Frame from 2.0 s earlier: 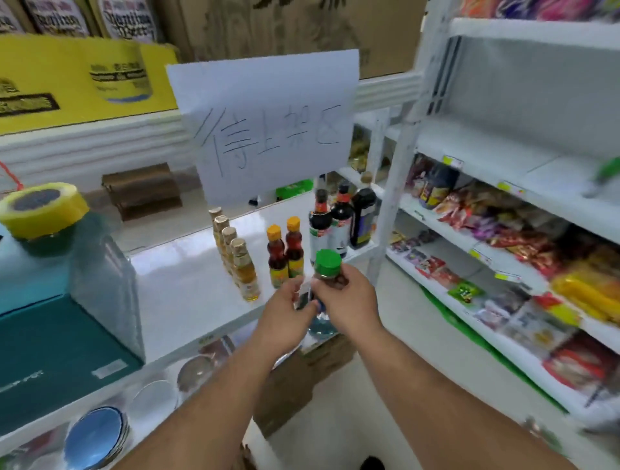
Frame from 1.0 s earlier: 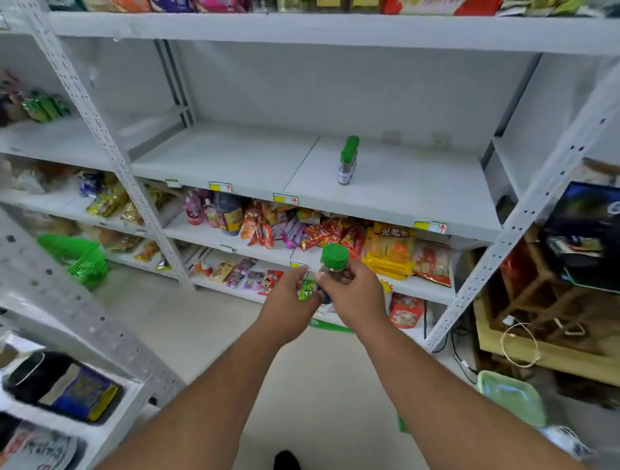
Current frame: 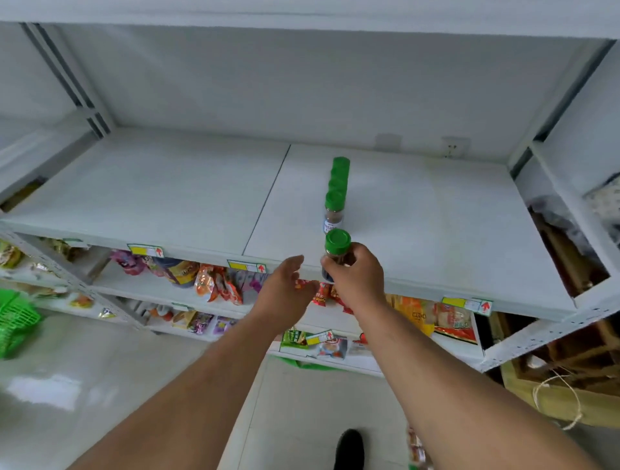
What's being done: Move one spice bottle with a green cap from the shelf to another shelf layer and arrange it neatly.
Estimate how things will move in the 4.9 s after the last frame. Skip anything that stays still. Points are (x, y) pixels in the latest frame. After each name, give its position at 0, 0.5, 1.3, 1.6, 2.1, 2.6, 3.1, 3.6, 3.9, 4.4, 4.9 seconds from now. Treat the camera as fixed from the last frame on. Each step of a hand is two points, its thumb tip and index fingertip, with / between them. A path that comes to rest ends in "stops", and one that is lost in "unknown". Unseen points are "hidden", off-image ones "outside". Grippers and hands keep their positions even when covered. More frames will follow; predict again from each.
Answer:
green-capped spice bottle: (335, 255) (333, 238) (334, 240) (334, 241) (333, 238) (332, 238) (334, 230) stops
left hand: (314, 281)/(299, 254) (310, 256)/(307, 234) (318, 260)/(333, 233) (315, 263)/(322, 241) (317, 263)/(320, 241) (317, 266)/(321, 243) (318, 260)/(322, 236) (319, 258)/(317, 235) (302, 256)/(296, 234) (217, 371)/(200, 344) outside
right hand: (324, 256)/(333, 254) (321, 236)/(332, 234) (344, 262)/(335, 244) (342, 251)/(332, 238) (343, 253)/(331, 238) (341, 254)/(331, 235) (341, 246)/(326, 228) (341, 250)/(326, 233) (340, 266)/(331, 247) (258, 345)/(251, 320) outside

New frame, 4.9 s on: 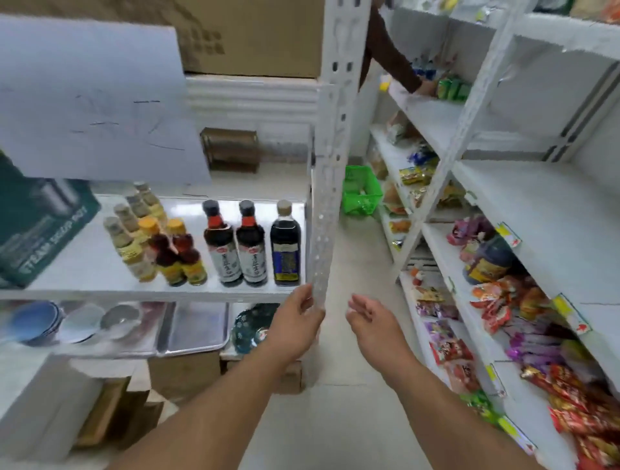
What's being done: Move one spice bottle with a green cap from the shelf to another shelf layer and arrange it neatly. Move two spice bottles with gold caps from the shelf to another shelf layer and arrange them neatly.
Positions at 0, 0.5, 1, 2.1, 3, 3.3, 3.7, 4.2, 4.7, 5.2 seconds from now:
gold-capped bottle of amber liquid: (131, 251) (131, 251) (131, 251) (131, 245) (120, 257) (104, 269) (174, 321) outside outside outside
gold-capped bottle of amber liquid: (133, 227) (133, 227) (133, 227) (133, 227) (124, 234) (85, 240) (114, 284) (344, 358) (574, 415) outside
left hand: (321, 310)/(320, 286) (96, 324)/(86, 299) (64, 296)/(50, 274) (79, 260)/(85, 241) (125, 234)/(126, 222) (82, 238)/(90, 223) (109, 292)/(112, 272) (347, 369)/(357, 351) (601, 430)/(613, 417) outside
right hand: (348, 313)/(351, 296) (127, 317)/(153, 290) (87, 266)/(119, 249) (110, 246)/(133, 241) (101, 254)/(116, 253) (81, 265)/(101, 263) (154, 316)/(175, 309) (397, 445)/(431, 453) outside outside

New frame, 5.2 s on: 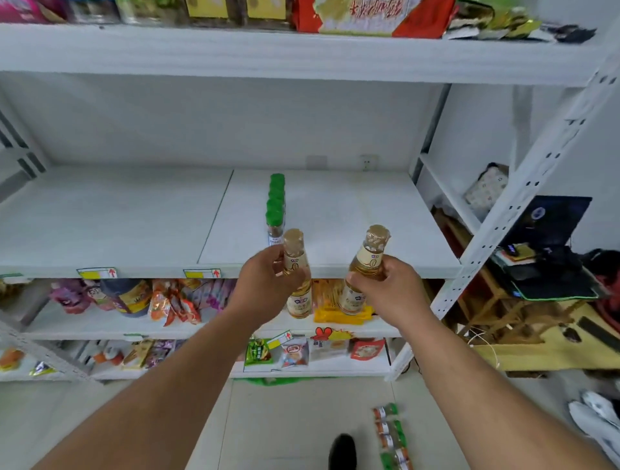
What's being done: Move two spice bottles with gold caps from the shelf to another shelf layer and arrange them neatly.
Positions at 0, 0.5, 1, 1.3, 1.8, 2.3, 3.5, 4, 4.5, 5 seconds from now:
gold-capped bottle of amber liquid: (363, 270) (356, 219) (350, 214) (349, 216) (349, 215) (349, 215) (349, 215) (349, 215) (332, 214) (313, 214)
gold-capped bottle of amber liquid: (296, 274) (316, 224) (316, 215) (314, 218) (313, 220) (313, 199) (316, 163) stops
left hand: (305, 268)/(301, 256) (321, 220)/(320, 217) (320, 213)/(317, 208) (321, 220)/(317, 210) (306, 229)/(300, 229) (309, 210)/(305, 214) (308, 207)/(305, 206) (334, 223)/(334, 223) (322, 224)/(326, 221) (304, 227)/(304, 224)
right hand: (351, 273)/(355, 264) (345, 224)/(350, 215) (341, 218)/(347, 210) (340, 220)/(351, 208) (326, 230)/(327, 226) (319, 215)/(321, 213) (317, 207)/(318, 207) (369, 226)/(365, 223) (344, 222)/(332, 225) (327, 225)/(321, 225)

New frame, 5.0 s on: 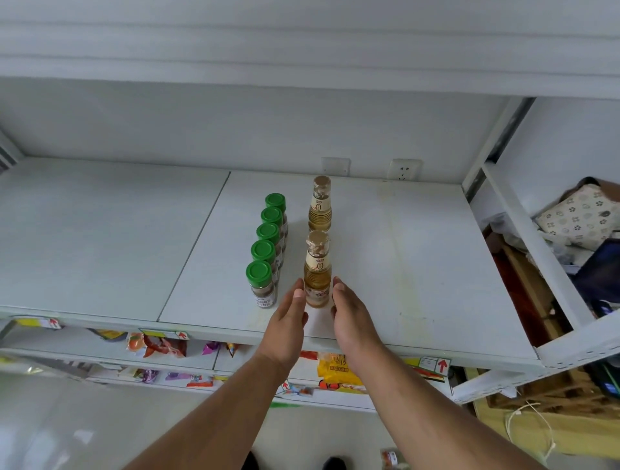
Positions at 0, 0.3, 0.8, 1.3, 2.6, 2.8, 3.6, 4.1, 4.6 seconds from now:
gold-capped bottle of amber liquid: (317, 270) (317, 267) (320, 237) (320, 232) (318, 237) stops
left hand: (301, 290)/(304, 277) (302, 288)/(307, 275) (309, 254)/(315, 246) (309, 249)/(315, 243) (188, 415)/(184, 388) outside unknown
right hand: (337, 285)/(329, 277) (332, 285)/(322, 276) (333, 252)/(322, 247) (332, 247)/(323, 241) (208, 391)/(214, 378) outside unknown

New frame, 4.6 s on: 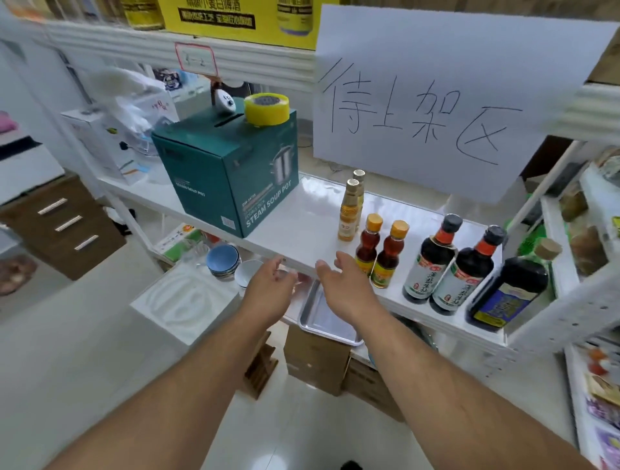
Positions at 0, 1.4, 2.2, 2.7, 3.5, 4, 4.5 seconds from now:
gold-capped bottle of amber liquid: (349, 211) (344, 208) (330, 212) (318, 217) outside outside hidden
gold-capped bottle of amber liquid: (358, 189) (358, 189) (353, 197) (310, 195) outside outside hidden
left hand: (294, 267)/(283, 252) (330, 194)/(331, 183) (352, 205)/(354, 198) (314, 201)/(313, 188) outside outside unknown
right hand: (322, 257)/(338, 247) (335, 206)/(347, 210) (320, 206)/(336, 209) (307, 213)/(322, 217) outside outside unknown

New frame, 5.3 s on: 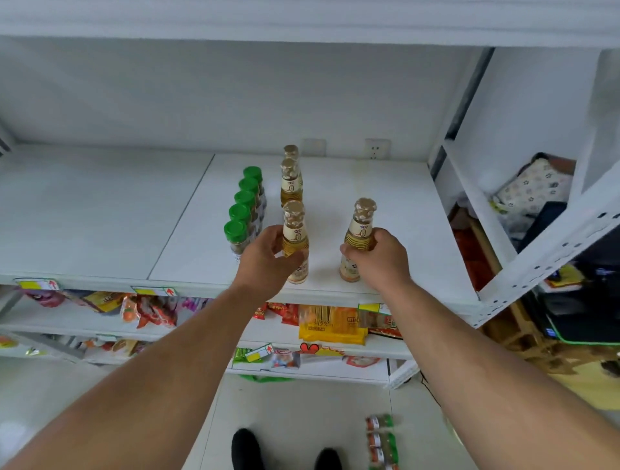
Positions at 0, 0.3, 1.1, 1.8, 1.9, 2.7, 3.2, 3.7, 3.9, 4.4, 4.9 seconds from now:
gold-capped bottle of amber liquid: (357, 240) (353, 234) (352, 235) (352, 235) (352, 235) (352, 235) (352, 235) (352, 235) (351, 235) (317, 238) (288, 241)
gold-capped bottle of amber liquid: (294, 242) (290, 230) (286, 231) (282, 228) (281, 224) (281, 201) stops
left hand: (304, 252)/(294, 233) (300, 244)/(292, 225) (292, 257)/(284, 229) (276, 251)/(284, 248) (281, 259)/(289, 244) (287, 248)/(290, 223) (285, 247)/(279, 234) (334, 266)/(329, 246) (340, 267)/(338, 243) (308, 274)/(317, 246) (282, 274)/(289, 249)
right hand: (342, 244)/(357, 236) (339, 237)/(354, 228) (333, 281)/(337, 265) (303, 246)/(296, 248) (303, 244)/(296, 245) (305, 225)/(301, 225) (307, 235)/(310, 234) (372, 252)/(370, 246) (366, 246)/(356, 247) (333, 248)/(323, 252) (302, 250)/(292, 254)

